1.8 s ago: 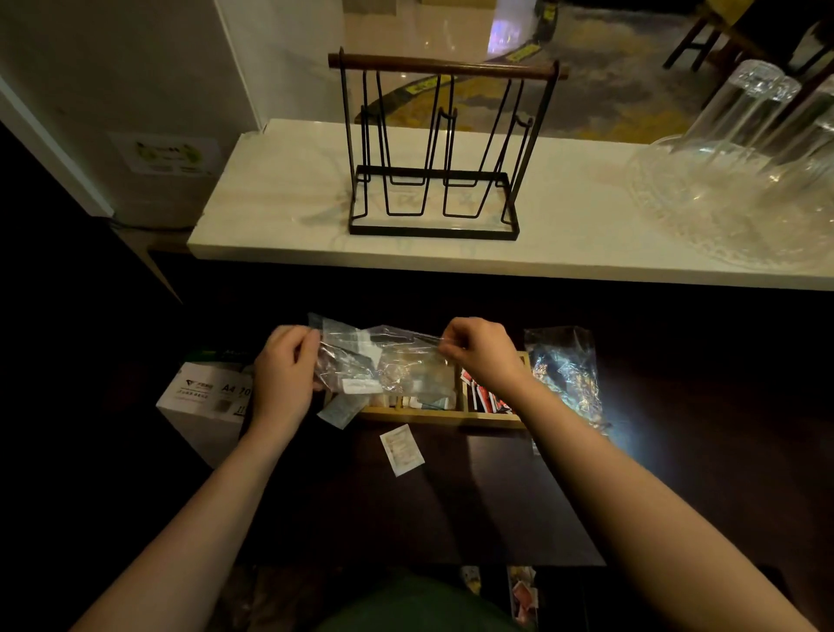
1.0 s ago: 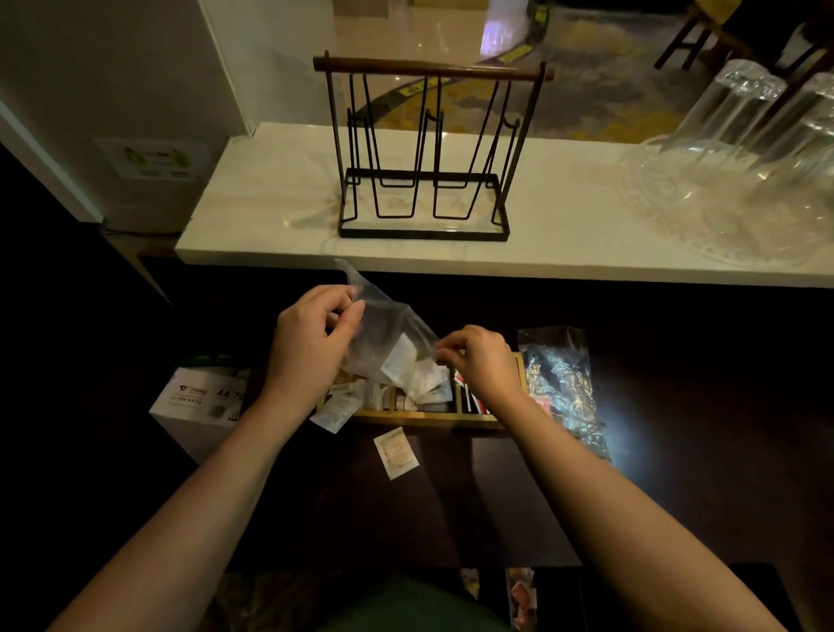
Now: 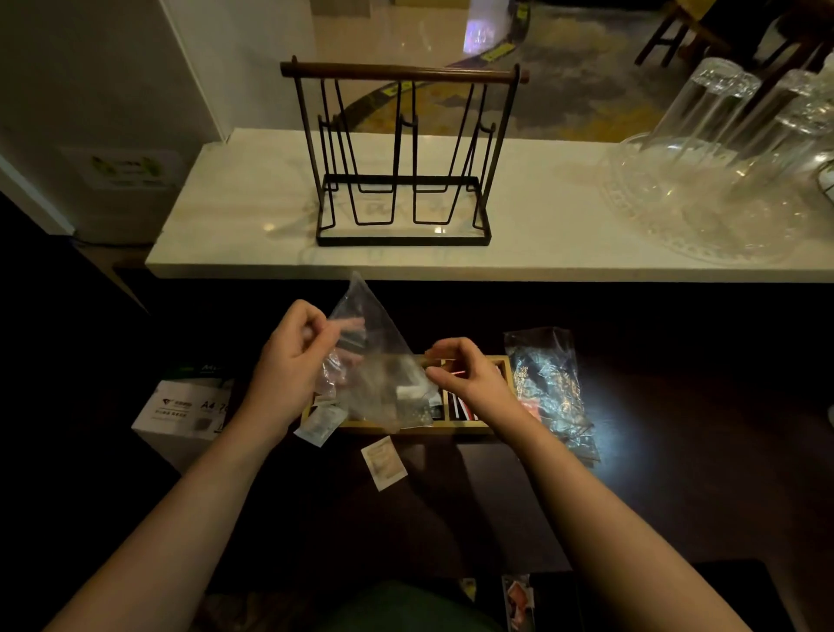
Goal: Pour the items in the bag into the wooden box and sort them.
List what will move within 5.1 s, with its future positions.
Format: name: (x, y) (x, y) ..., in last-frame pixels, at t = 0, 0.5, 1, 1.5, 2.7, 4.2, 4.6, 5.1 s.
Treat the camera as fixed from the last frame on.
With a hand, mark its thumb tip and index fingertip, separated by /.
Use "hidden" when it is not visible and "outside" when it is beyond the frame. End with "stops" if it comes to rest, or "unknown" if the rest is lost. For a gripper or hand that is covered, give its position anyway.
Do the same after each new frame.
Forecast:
clear plastic bag: (375, 365) (419, 383) (537, 369) (558, 387) (558, 387) (558, 387) (558, 387) (572, 375)
red tea packet: (529, 412) hidden hidden hidden hidden (524, 412) (526, 400) (529, 385)
left hand: (335, 321)/(331, 331) (352, 348)/(359, 344) (388, 398)/(388, 395) (384, 481)/(396, 442) (326, 402)/(328, 399) (356, 404)/(363, 364) (364, 403)/(365, 363) (371, 403)/(365, 370)
right hand: (427, 369)/(431, 349) (447, 385)/(454, 385) (574, 385)/(573, 388) (581, 410)/(603, 397) (508, 430)/(518, 412) (532, 416)/(534, 390) (531, 420)/(529, 401) (533, 393)/(540, 390)

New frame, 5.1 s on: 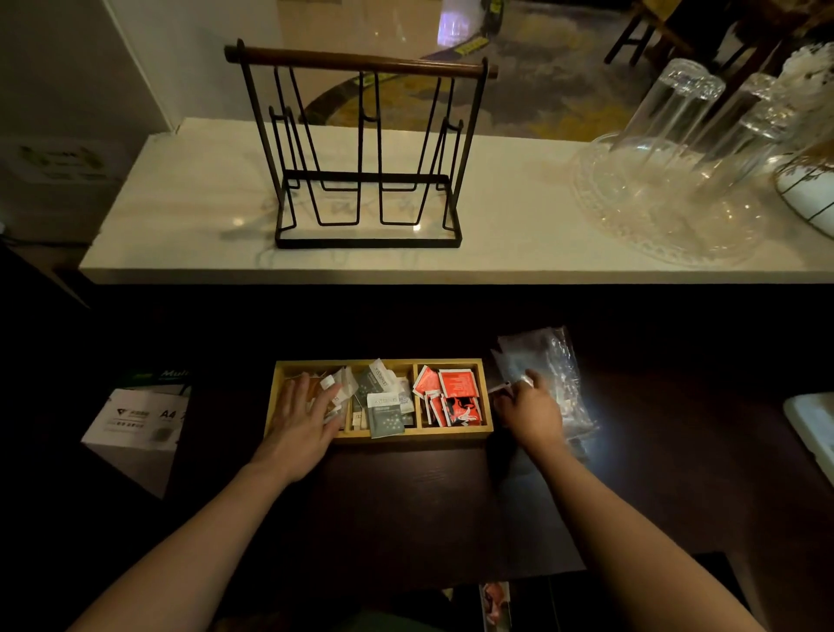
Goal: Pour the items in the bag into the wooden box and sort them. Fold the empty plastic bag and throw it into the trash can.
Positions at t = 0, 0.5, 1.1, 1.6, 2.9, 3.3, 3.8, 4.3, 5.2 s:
clear plastic bag: (545, 381) (543, 394) (543, 394) (543, 394) (524, 396) (529, 413) (523, 408) (469, 371) (398, 409)
clear plastic bag: hidden hidden hidden hidden (537, 391) (535, 407) (525, 406) hidden hidden
red tea packet: (502, 388) (449, 378) hidden hidden (464, 384) stops
left hand: (339, 413)/(333, 378) (340, 405)/(340, 381) (357, 410)/(341, 367) (392, 412)/(395, 369) (427, 420)/(433, 380) (419, 438)/(426, 394) (426, 451)/(425, 399) (444, 371)/(436, 356) (389, 409)/(391, 377)
right hand: (506, 396)/(514, 393) (454, 381)/(464, 370) (432, 405)/(425, 373) (429, 401)/(431, 373) (541, 388)/(550, 392) (559, 411)/(559, 418) (527, 405)/(535, 395) (473, 378)/(479, 359) (456, 307)/(448, 336)

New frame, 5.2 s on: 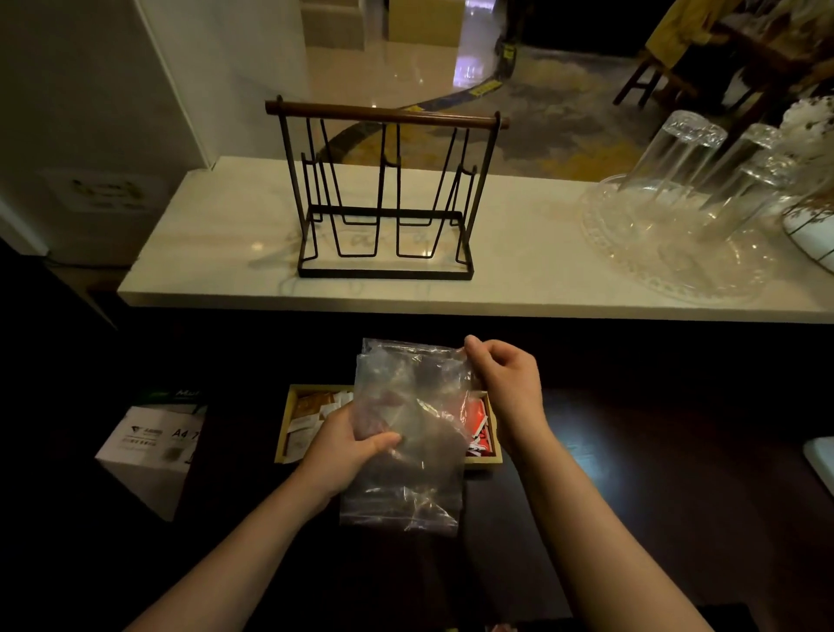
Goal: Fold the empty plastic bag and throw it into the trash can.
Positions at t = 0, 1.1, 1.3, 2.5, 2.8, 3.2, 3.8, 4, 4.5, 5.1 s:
clear plastic bag: (409, 435) (384, 415) (376, 410) (374, 419) (383, 430) (380, 426) (417, 453) (422, 441) (397, 386) (484, 414)
left hand: (400, 436)/(402, 403) (376, 416)/(374, 397) (368, 411)/(368, 403) (364, 420)/(367, 398) (374, 433)/(377, 411) (366, 413)/(363, 394) (363, 411)/(383, 406) (377, 399)/(408, 408) (381, 421)/(382, 412) (453, 463)/(454, 438)
right hand: (467, 338)/(458, 366) (438, 389)/(433, 396) (420, 416)/(429, 398) (426, 398)/(424, 386) (410, 392)/(407, 394) (401, 382)/(396, 381) (444, 425)/(448, 432) (470, 425)/(453, 432) (467, 386)/(448, 377) (464, 447)/(452, 449)

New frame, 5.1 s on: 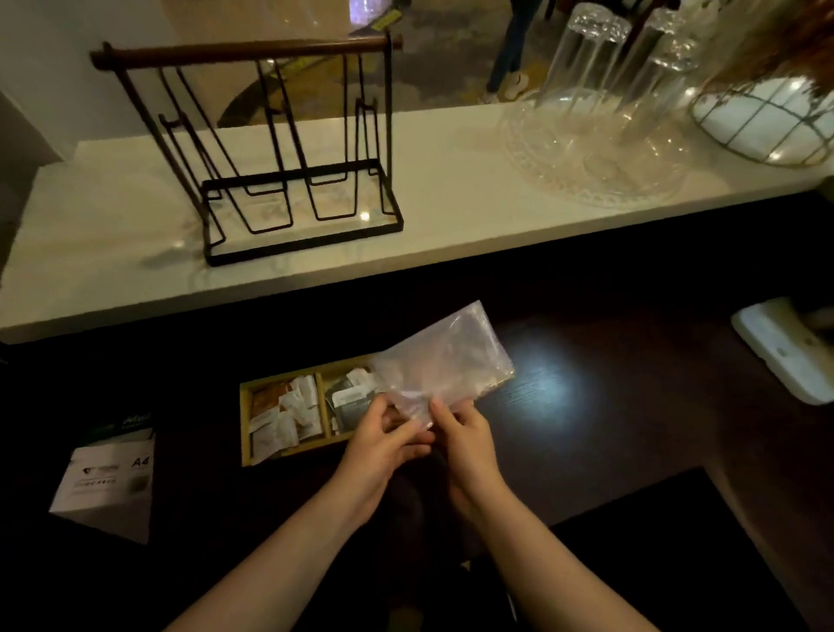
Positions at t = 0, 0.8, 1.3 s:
clear plastic bag: (443, 365) (615, 537) (572, 570)
left hand: (423, 419)/(419, 396) (556, 509)/(570, 488) (569, 507)/(583, 481)
right hand: (431, 401)/(420, 406) (590, 550)/(585, 540) (561, 577)/(556, 567)

